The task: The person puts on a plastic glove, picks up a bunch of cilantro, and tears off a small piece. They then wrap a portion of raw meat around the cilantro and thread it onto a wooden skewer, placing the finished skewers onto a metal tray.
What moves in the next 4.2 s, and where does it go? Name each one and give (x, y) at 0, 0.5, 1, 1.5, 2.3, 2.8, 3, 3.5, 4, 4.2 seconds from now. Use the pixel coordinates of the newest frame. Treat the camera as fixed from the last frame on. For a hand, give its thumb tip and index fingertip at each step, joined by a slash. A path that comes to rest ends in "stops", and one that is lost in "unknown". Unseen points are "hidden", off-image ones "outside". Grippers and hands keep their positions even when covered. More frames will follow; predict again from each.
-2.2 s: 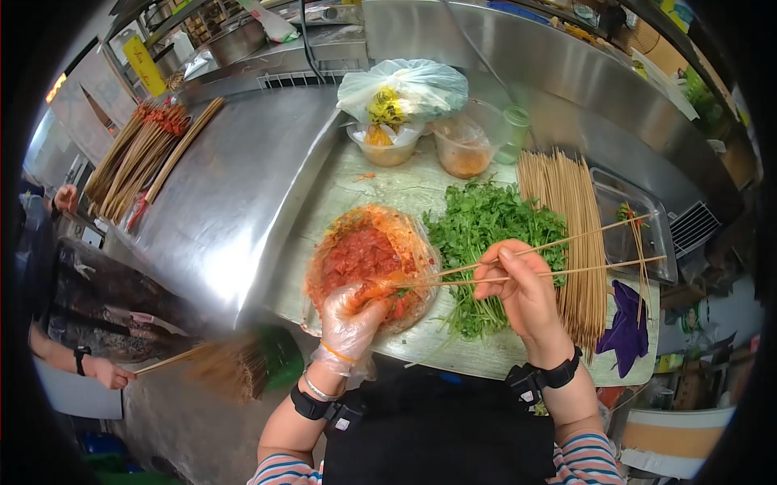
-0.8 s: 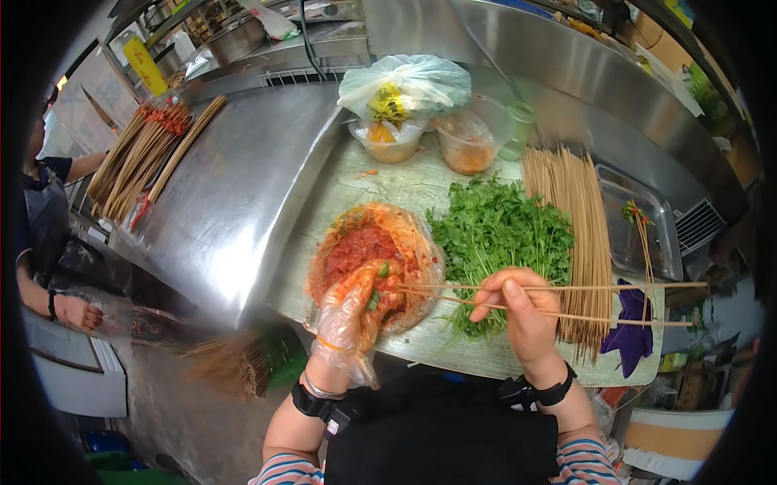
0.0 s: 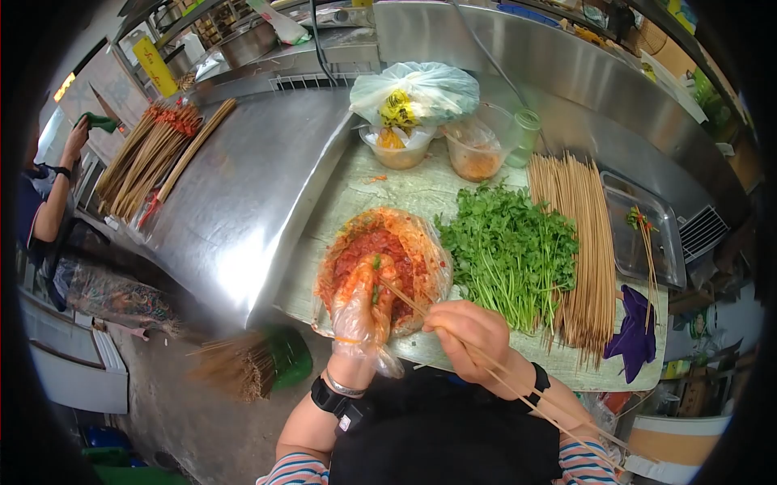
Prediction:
pair of wooden skewers: (500, 376) (477, 376) (657, 275) (659, 264) hidden hidden hidden hidden hidden hidden
piece of marinated raw meat: (378, 276) (390, 283) (631, 174) (657, 222) hidden hidden hidden hidden hidden hidden
cilantro sprig: (376, 268) (388, 269) (619, 167) (650, 215) hidden hidden hidden hidden hidden hidden
cilantro sprig: hidden hidden hidden hidden (581, 202) (558, 244) (580, 217) (576, 227) (562, 222) (596, 199)
left hand: (366, 273)/(367, 260) (369, 276)/(372, 262) (351, 271)/(352, 244) (360, 270)/(356, 252) (359, 273)/(357, 258) (359, 275)/(357, 261) (363, 275)/(360, 263) (358, 276)/(357, 262) stops
right hand: (434, 330)/(431, 318) (409, 315)/(402, 300) (664, 271)/(656, 253) (638, 244)/(635, 241) (589, 215)/(579, 222) (547, 265)/(552, 265) (576, 238)/(574, 238) (575, 231)/(571, 240) (555, 235)/(561, 240) (590, 213)/(579, 214)

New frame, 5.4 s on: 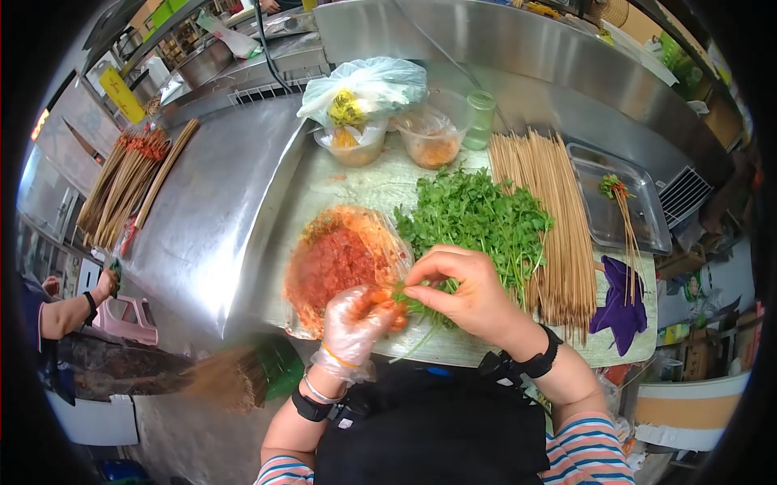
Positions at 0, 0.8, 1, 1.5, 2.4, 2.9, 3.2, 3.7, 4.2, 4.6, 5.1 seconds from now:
piece of marinated raw meat: hidden hidden hidden hidden hidden (304, 258) (328, 300) (323, 285) (351, 291) stops
cilantro sprig: (407, 295) (391, 279) (398, 290) (406, 323) (429, 309) (424, 315) (423, 317) (418, 311) (365, 294) (367, 283) (365, 279)
left hand: (395, 306)/(397, 301) (366, 303)/(374, 293) (367, 303)/(378, 295) (387, 335)/(380, 331) (296, 256)/(301, 257) (308, 262)/(305, 262) (327, 308)/(328, 302) (319, 270)/(325, 267) (348, 290)/(360, 275) (352, 292)/(354, 274) (348, 287)/(346, 269)
right hand: (415, 291)/(414, 284) (417, 302)/(395, 288) (417, 293)/(405, 280) (423, 320)/(421, 314) (440, 312)/(439, 304) (437, 316)/(434, 308) (435, 318)/(434, 311) (430, 310)/(429, 301) (376, 296)/(380, 287) (499, 229)/(499, 218) (567, 217)/(573, 223)

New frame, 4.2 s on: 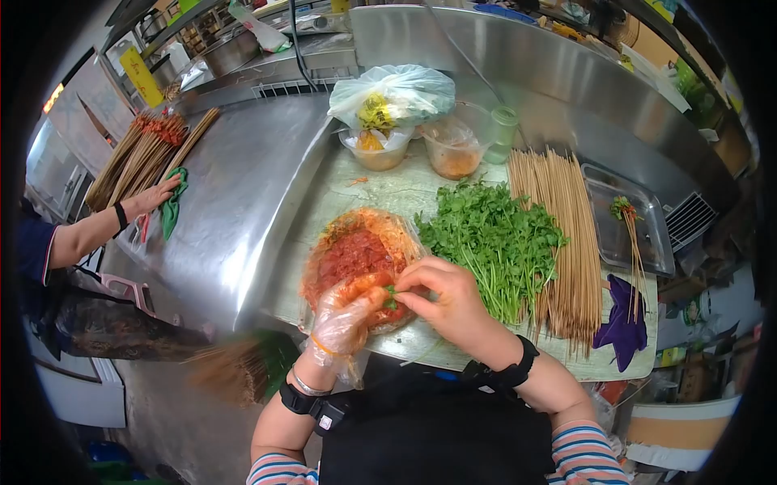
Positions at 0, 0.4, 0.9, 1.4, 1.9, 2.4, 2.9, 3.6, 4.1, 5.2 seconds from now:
pair of wooden skewers: hidden hidden (587, 241) (580, 214) (497, 280) (471, 253) (488, 248) (496, 246) (494, 340) (449, 373)
piece of marinated raw meat: (375, 292) (376, 290) (375, 290) (373, 282) (363, 276) (375, 288) (374, 282) (367, 280) (359, 271) (361, 273)
cilantro sprig: (390, 296) (388, 286) (385, 282) (380, 272) (373, 266) (392, 288) (387, 274) (369, 268) (359, 258) (360, 259)
left hand: (373, 290)/(384, 277) (373, 293)/(376, 276) (368, 288)/(367, 271) (370, 277)/(365, 260) (363, 278)/(358, 253) (380, 298)/(363, 255) (370, 293)/(368, 259) (350, 281)/(362, 268) (346, 273)/(351, 260) (347, 277)/(349, 258)
right hand: (402, 298)/(406, 290) (520, 242)/(521, 231) (579, 235)/(584, 241) (584, 208)/(582, 215) (448, 292)/(436, 296) (461, 236)/(443, 249) (469, 233)/(452, 248) (477, 226)/(455, 245) (431, 309)/(425, 303) (379, 307)/(380, 299)

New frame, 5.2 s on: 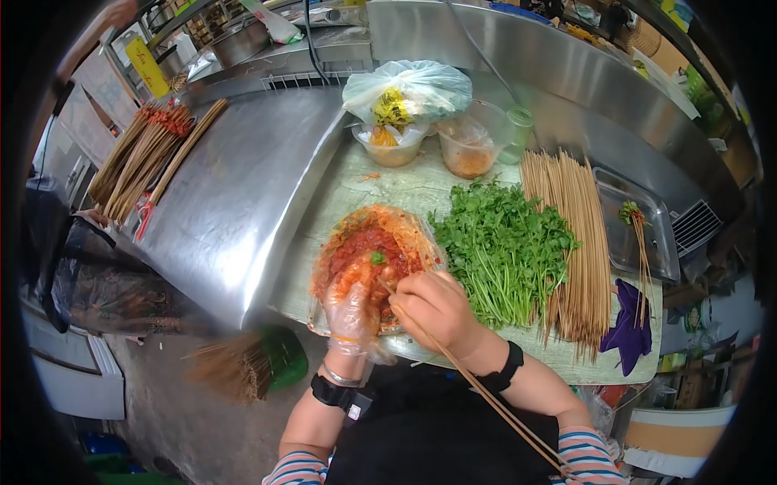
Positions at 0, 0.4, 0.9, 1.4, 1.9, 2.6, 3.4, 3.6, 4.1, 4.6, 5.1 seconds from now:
pair of wooden skewers: (467, 377) (561, 310) (644, 267) hidden hidden hidden hidden hidden hidden hidden hidden
piece of marinated raw meat: (378, 273) (463, 259) (647, 220) hidden hidden hidden hidden hidden hidden hidden hidden
cilantro sprig: (378, 258) (552, 229) (641, 213) hidden hidden hidden hidden hidden hidden hidden hidden
cilantro sprig: hidden hidden hidden hidden hidden hidden (587, 232) (572, 238) (567, 256) (517, 267) (439, 295)
left hand: (362, 276)/(364, 257) (334, 261)/(333, 237) (345, 268)/(337, 246) (358, 272)/(354, 249) (361, 272)/(358, 254) (355, 271)/(352, 253) (352, 274)/(348, 255) (358, 276)/(357, 256) (361, 275)/(362, 256) (395, 281)/(394, 259) (421, 303)/(434, 283)
right hand: (397, 309)/(399, 300) (526, 299)/(515, 294) (657, 250)/(651, 245) (668, 285)/(629, 269) (538, 328)/(481, 284) (580, 252)/(580, 253) (581, 238)/(578, 239) (564, 251)/(562, 252) (559, 264)/(559, 265) (531, 269)/(529, 273) (462, 308)/(468, 302)

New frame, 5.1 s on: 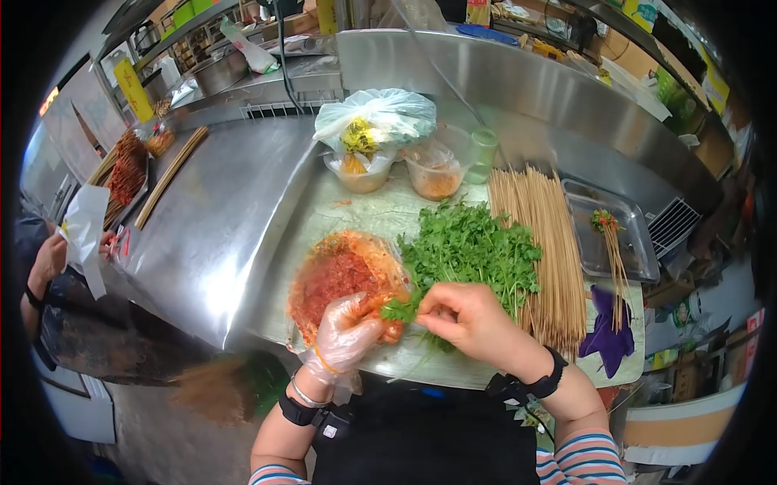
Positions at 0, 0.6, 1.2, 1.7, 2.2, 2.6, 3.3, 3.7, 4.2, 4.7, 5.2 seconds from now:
pair of wooden skewers: hidden hidden hidden hidden hidden hidden hidden hidden hidden (570, 260) (685, 306)
piece of marinated raw meat: hidden hidden hidden hidden hidden (311, 269) (354, 292) (376, 308) (367, 303) (369, 303) (363, 298)
cilantro sprig: (402, 310) (390, 305) (387, 305) (400, 340) (420, 333) (429, 333) (398, 327) (389, 307) (379, 297) (378, 295) (371, 290)
left hand: (386, 319)/(398, 300) (362, 307)/(368, 295) (370, 307)/(373, 298) (359, 342)/(361, 336) (324, 274)/(313, 268) (314, 271)/(315, 273) (342, 287)/(355, 279) (381, 315)/(385, 297) (364, 309)/(363, 289) (363, 304)/(362, 288) (361, 300)/(356, 286)
right hand: (423, 321)/(429, 316) (415, 321)/(409, 286) (410, 312)/(405, 300) (419, 338)/(416, 332) (436, 334)/(437, 329) (445, 333)/(446, 327) (417, 323)/(418, 317) (396, 312)/(398, 303) (555, 246)/(562, 240) (567, 253)/(570, 259) (690, 286)/(686, 276)

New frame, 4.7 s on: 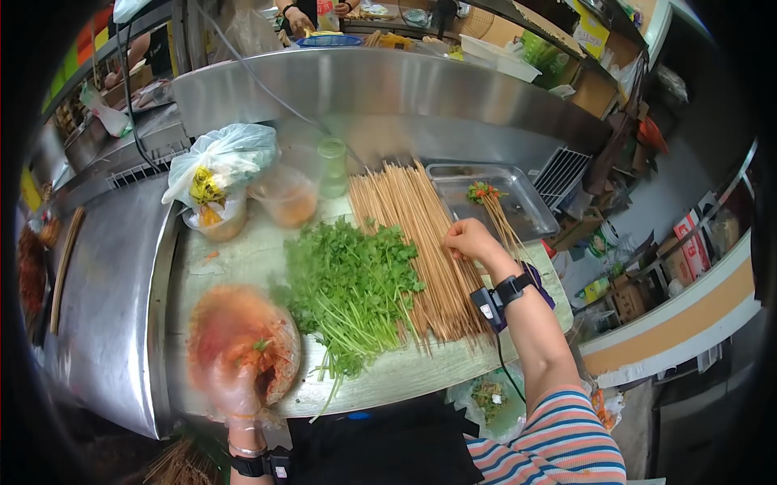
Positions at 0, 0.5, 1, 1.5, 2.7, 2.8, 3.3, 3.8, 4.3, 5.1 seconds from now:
pair of wooden skewers: (449, 246) (582, 277) (612, 292) (396, 309) (366, 299) (372, 297) (370, 298) (373, 318) (378, 356) (343, 425)
piece of marinated raw meat: (255, 355) (248, 352) (248, 353) (228, 358) (253, 363) (255, 362) (260, 369) (246, 363) (241, 359) (232, 358)
cilantro sprig: (261, 346) (253, 342) (254, 343) (226, 343) (261, 362) (263, 359) (259, 373) (246, 355) (239, 349) (228, 348)
left hand: (250, 358)/(244, 343) (248, 355)/(238, 343) (249, 354)/(240, 341) (220, 360)/(217, 341) (261, 372)/(256, 352) (257, 372)/(253, 352) (242, 364)/(255, 347) (236, 362)/(238, 344) (236, 360)/(234, 342) (226, 357)/(224, 342)
right hand: (444, 240)/(449, 245) (583, 253)/(574, 244) (606, 279)/(605, 283) (410, 297)/(408, 292) (329, 299)/(318, 316) (327, 302)/(317, 319) (328, 301)/(317, 316) (348, 306)/(332, 321) (325, 350)/(307, 354) (276, 397)/(263, 390)

